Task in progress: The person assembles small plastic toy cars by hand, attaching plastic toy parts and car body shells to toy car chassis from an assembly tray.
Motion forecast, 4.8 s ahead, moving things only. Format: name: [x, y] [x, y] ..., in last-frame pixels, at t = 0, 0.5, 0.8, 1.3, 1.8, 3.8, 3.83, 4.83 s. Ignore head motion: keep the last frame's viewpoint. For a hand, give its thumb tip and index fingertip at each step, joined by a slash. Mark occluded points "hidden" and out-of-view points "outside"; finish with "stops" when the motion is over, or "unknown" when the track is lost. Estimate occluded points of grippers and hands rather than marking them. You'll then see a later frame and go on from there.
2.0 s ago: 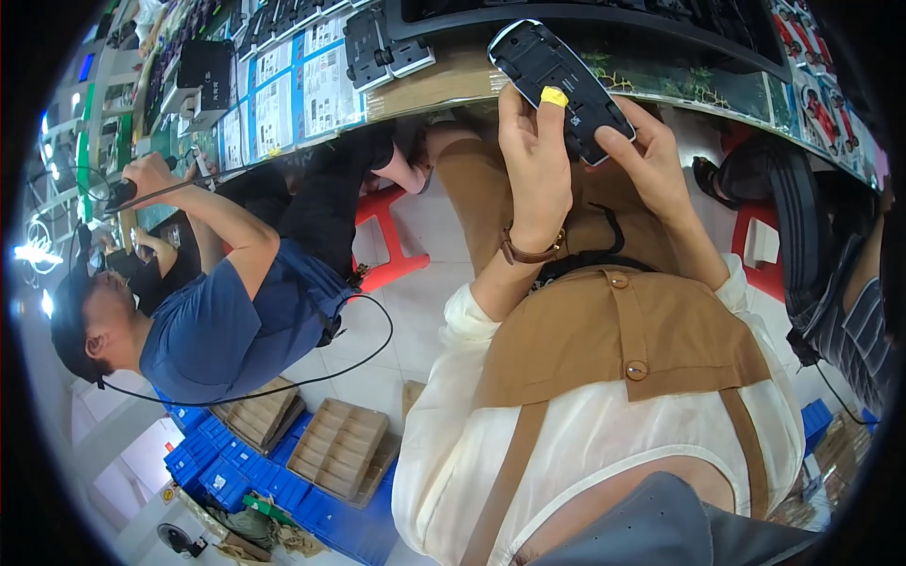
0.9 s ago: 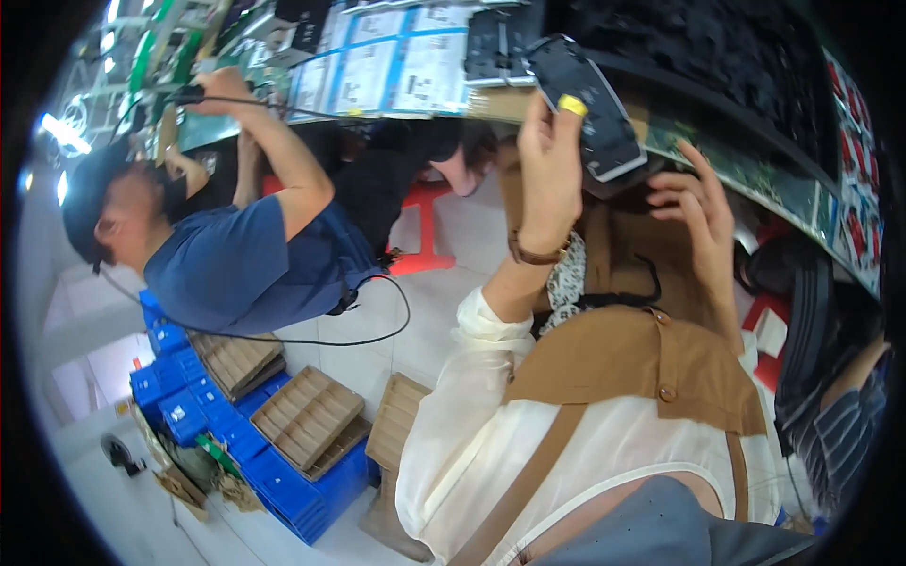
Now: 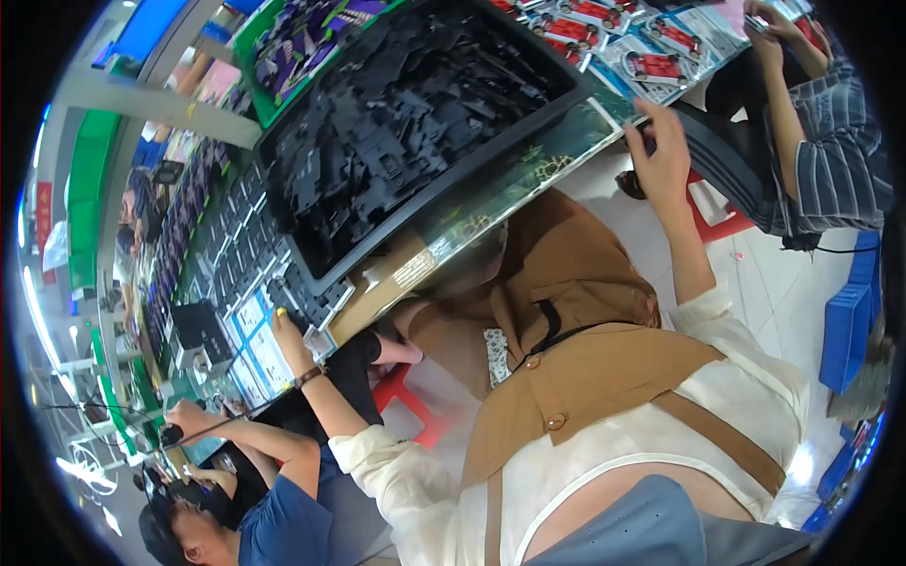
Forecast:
white toy car with red interior: [657, 67] [652, 71] [645, 108] [453, 250] [451, 257] [419, 262] stops
black plastic chassis plate: hidden hidden hidden hidden [438, 72] [424, 255] [423, 257] [421, 262]
left hand: [280, 312]/[278, 306] [290, 321]/[274, 304] [525, 246]/[503, 194] [414, 273]/[442, 222] [415, 276]/[442, 229] [411, 259]/[401, 231] [406, 261]/[396, 232] [401, 269]/[396, 244]
right hand: [635, 127]/[642, 101] [668, 85]/[660, 42] [653, 133]/[649, 64] [495, 114]/[457, 113] [416, 60]/[407, 58] [461, 263]/[433, 208] [466, 261]/[440, 202] [483, 269]/[470, 225]

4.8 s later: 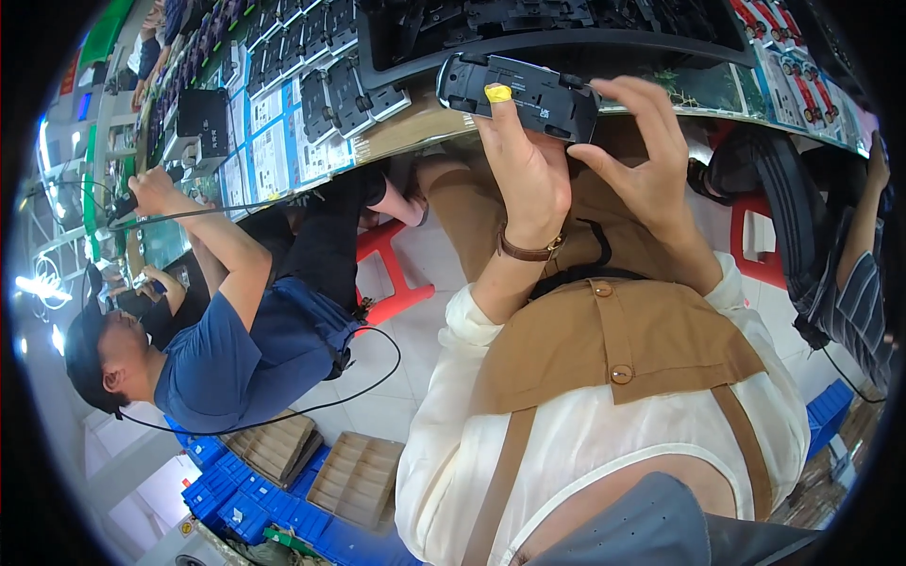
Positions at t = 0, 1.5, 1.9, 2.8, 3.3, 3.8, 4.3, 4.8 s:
white toy car with red interior: [518, 98] [509, 105] [290, 130] [291, 124] stops
black plastic chassis plate: [521, 98] [509, 106] [290, 130] [291, 124] stops
white toy car with red interior: hidden hidden hidden [776, 93] [803, 98] [554, 59] [493, 107] [535, 114]
left hand: [493, 95]/[492, 70] [485, 121]/[472, 96] [275, 137]/[275, 127] [273, 121]/[268, 101] [612, 115]/[616, 83] [483, 78]/[509, 30] [421, 118]/[464, 71] [459, 118]/[503, 73]
right hand: [584, 141]/[604, 86] [551, 136]/[542, 87] [622, 115]/[610, 87] [770, 120]/[808, 120] [803, 125]/[834, 126] [641, 38]/outside outside outside

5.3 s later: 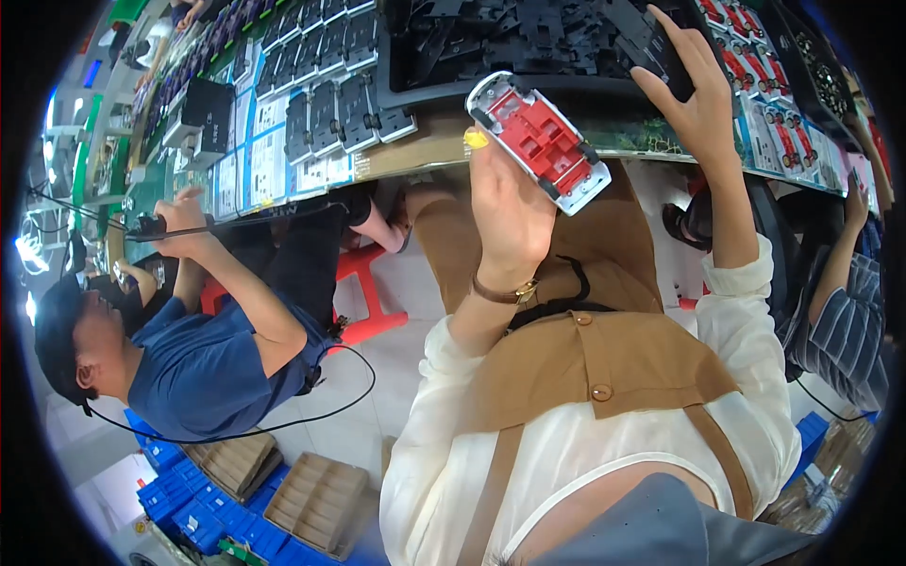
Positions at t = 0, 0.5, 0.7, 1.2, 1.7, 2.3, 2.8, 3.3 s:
white toy car with red interior: [538, 141] [539, 137] [547, 140] [531, 139] [504, 136] [298, 129] stops
black plastic chassis plate: [644, 45] [601, 140] [562, 145] [533, 140] [505, 137] [298, 129] stops
left hand: [473, 139]/[511, 98] [502, 145]/[530, 104] [504, 146]/[543, 112] [521, 136]/[505, 100] [490, 152]/[483, 121] [284, 141]/[291, 136] [257, 132]/[251, 125] [398, 127]/[409, 113]
right hand: [640, 72]/[663, 9] [606, 175]/[620, 111] [567, 178]/[582, 115] [596, 163]/[591, 116] [543, 174]/[543, 132] [650, 168]/[642, 148] [735, 192]/[747, 182] [757, 178]/[788, 183]

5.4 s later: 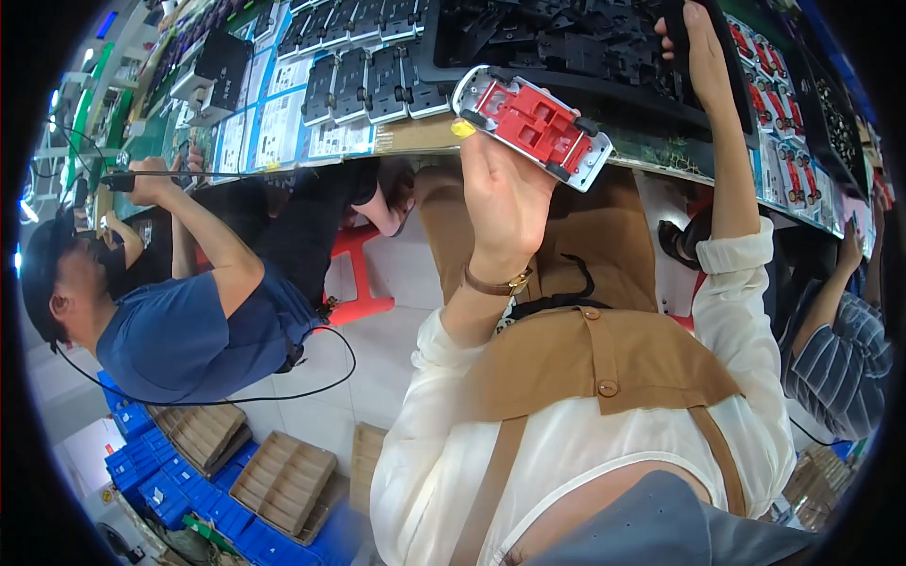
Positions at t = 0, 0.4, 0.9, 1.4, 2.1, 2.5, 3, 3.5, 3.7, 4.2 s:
white toy car with red interior: [532, 127] [532, 129] [552, 128] [553, 137] [541, 146] [536, 145] [533, 148] [546, 141] [539, 139] [248, 81]
black plastic chassis plate: [679, 50] [659, 98] [563, 131] [562, 137] [553, 146] [547, 144] [543, 148] [551, 140] [536, 138] [257, 85]
left hand: [461, 124]/[514, 82] [466, 130]/[515, 87] [540, 136]/[540, 101] [545, 129]/[531, 95] [509, 113]/[518, 94] [505, 109]/[516, 95] [501, 111]/[521, 97] [516, 122]/[523, 98] [533, 150]/[521, 123] [251, 85]/[249, 78]
right hand: [691, 4]/[675, 9] [646, 118]/[661, 75] [561, 155]/[588, 102] [599, 154]/[588, 131] [594, 179]/[586, 147] [610, 170]/[584, 147] [609, 176]/[581, 155] [583, 181]/[578, 148] [575, 183]/[572, 140] [646, 162]/[636, 135]

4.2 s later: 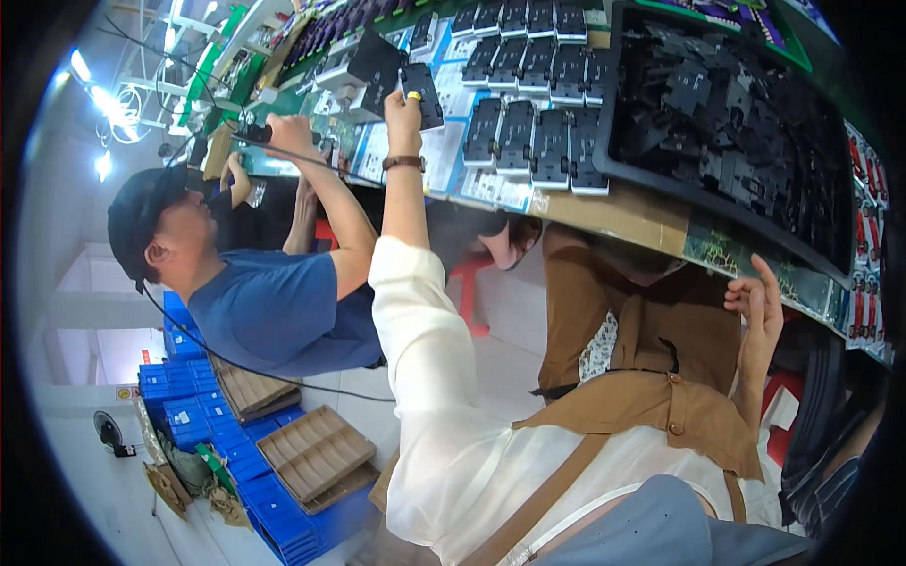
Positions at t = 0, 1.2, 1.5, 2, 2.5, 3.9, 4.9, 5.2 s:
white toy car with red interior: hidden [856, 321] [849, 292] [698, 220] [695, 236] [720, 256] [700, 241] [696, 239]
black plastic chassis plate: hidden hidden hidden [769, 160] [836, 194] [824, 224] [704, 245] [697, 242]
left hand: [415, 95]/[413, 87] [626, 137]/[639, 117] [771, 299]/[781, 258] [639, 216]/[670, 179] [638, 220]/[673, 193] [671, 239]/[706, 211] [702, 249]/[688, 210] [692, 238]/[684, 208]
right hand: [756, 288]/[754, 259] [844, 343]/[858, 354] [840, 341]/[864, 334] [765, 176]/[767, 149] [851, 201]/[849, 184] [814, 237]/[830, 197] [696, 263]/[734, 226] [727, 270]/[731, 234]

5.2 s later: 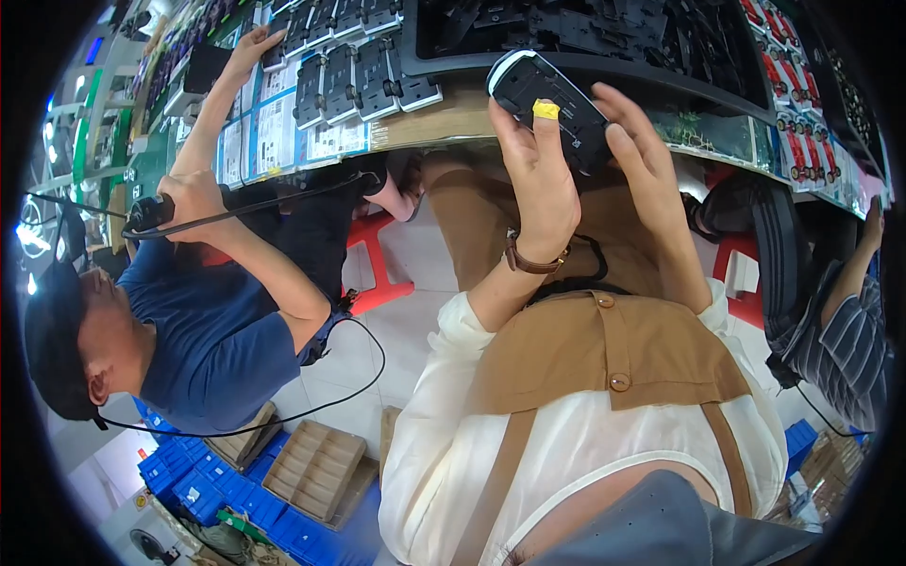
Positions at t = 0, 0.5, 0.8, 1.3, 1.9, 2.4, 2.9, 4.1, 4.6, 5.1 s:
white toy car with red interior: [552, 110] [569, 122] [585, 114] [503, 99] [272, 51] hidden hidden hidden hidden hidden
black plastic chassis plate: [555, 113] [570, 125] [586, 115] [504, 100] [272, 51] hidden hidden hidden hidden hidden
white toy car with red interior: hidden hidden hidden hidden hidden [796, 155] [789, 165] [546, 106] stops
black plastic chassis plate: hidden hidden hidden hidden hidden hidden hidden outside outside [588, 105]
left hand: [542, 110]/[524, 82] [554, 100]/[551, 77] [554, 108]/[559, 83] [465, 101]/[456, 76] [261, 50]/[263, 49] [246, 50]/[245, 53] [477, 31]/[489, 1] [480, 102]/[531, 62] [467, 111]/[519, 65] [495, 113]/[541, 65]
right hand: [605, 131]/[599, 93] [601, 154]/[591, 131] [613, 144]/[602, 121] [584, 137]/[569, 94] [753, 160]/[746, 142] [794, 185]/[822, 194] [784, 189]/[801, 199] outside [643, 19]/outside [583, 134]/[611, 79]

